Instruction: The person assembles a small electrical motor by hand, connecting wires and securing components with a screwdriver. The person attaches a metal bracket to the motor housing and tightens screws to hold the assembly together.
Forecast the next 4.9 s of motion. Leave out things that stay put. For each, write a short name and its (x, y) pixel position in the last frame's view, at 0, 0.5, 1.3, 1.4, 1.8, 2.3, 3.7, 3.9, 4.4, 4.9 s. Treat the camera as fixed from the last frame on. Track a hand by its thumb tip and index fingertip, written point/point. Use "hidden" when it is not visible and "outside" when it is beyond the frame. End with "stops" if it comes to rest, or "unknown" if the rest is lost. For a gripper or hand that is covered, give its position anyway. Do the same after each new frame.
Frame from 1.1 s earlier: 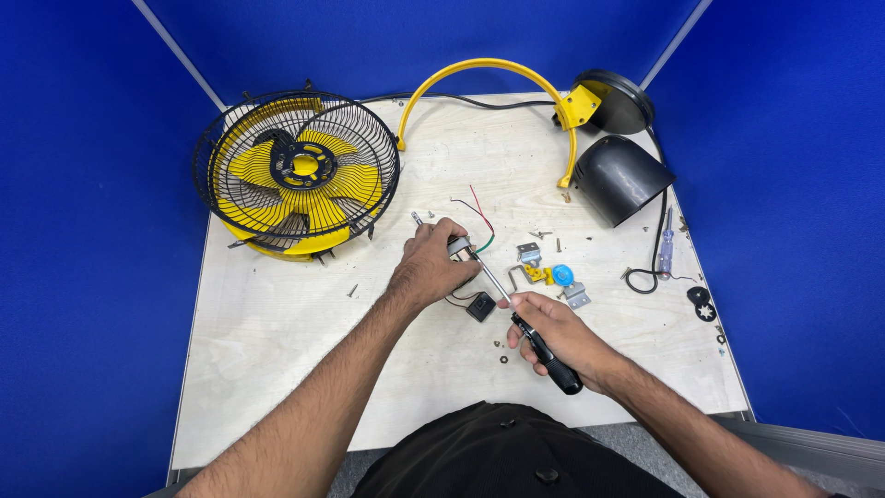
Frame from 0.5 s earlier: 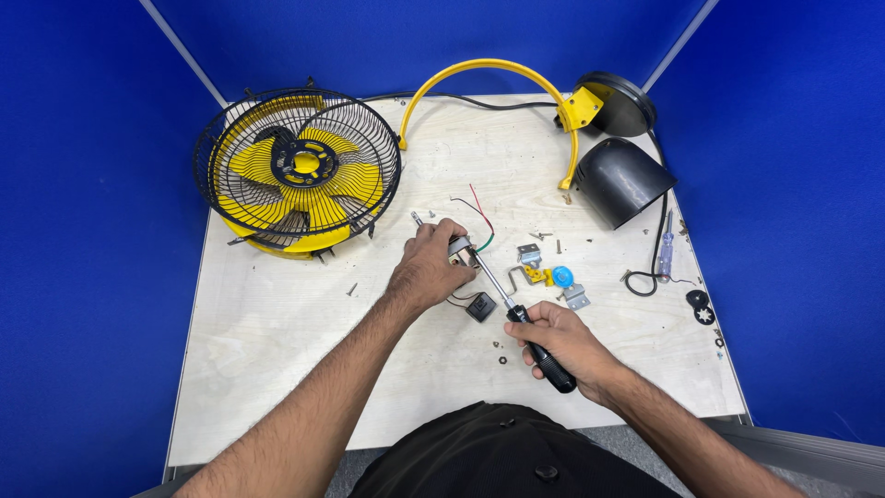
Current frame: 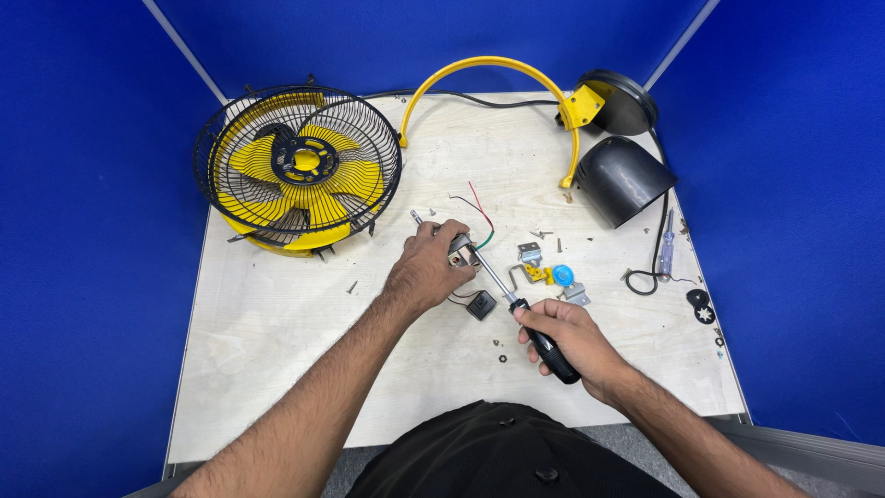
right hand: (521, 311)/(521, 328) (533, 298)/(518, 328) (517, 308)/(522, 319) (524, 299)/(512, 320) (528, 297)/(517, 322) (517, 309)/(516, 318) (524, 293)/(512, 318) stops

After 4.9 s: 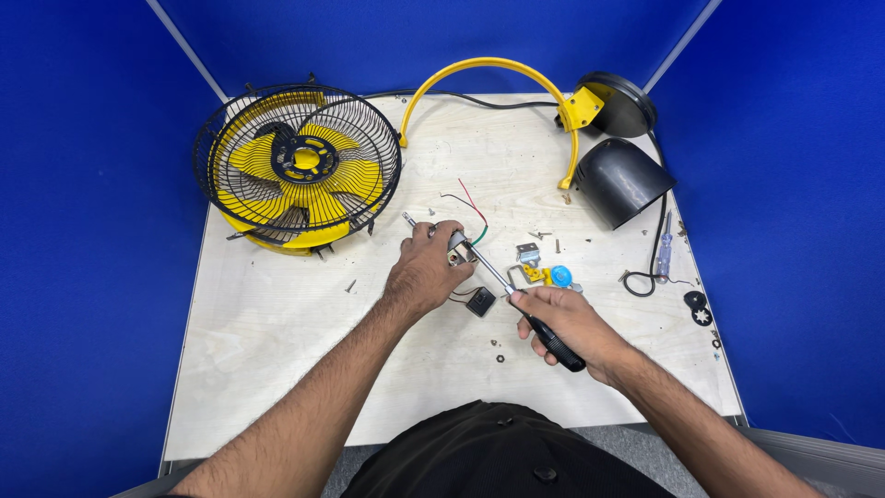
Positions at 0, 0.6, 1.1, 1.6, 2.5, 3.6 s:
black-handled screwdriver: (534, 321) (546, 332) (544, 303) (539, 310) (541, 293) (541, 293)
left hand: (470, 270)/(453, 232) (470, 271)/(455, 232) (461, 283)/(444, 219) (456, 294)/(447, 215) (464, 263)/(420, 213) (451, 241)/(438, 226)
right hand: (519, 296)/(516, 315) (533, 306)/(522, 326) (537, 287)/(535, 291) (530, 317)/(544, 293) (541, 266)/(543, 255) (517, 260)/(519, 252)

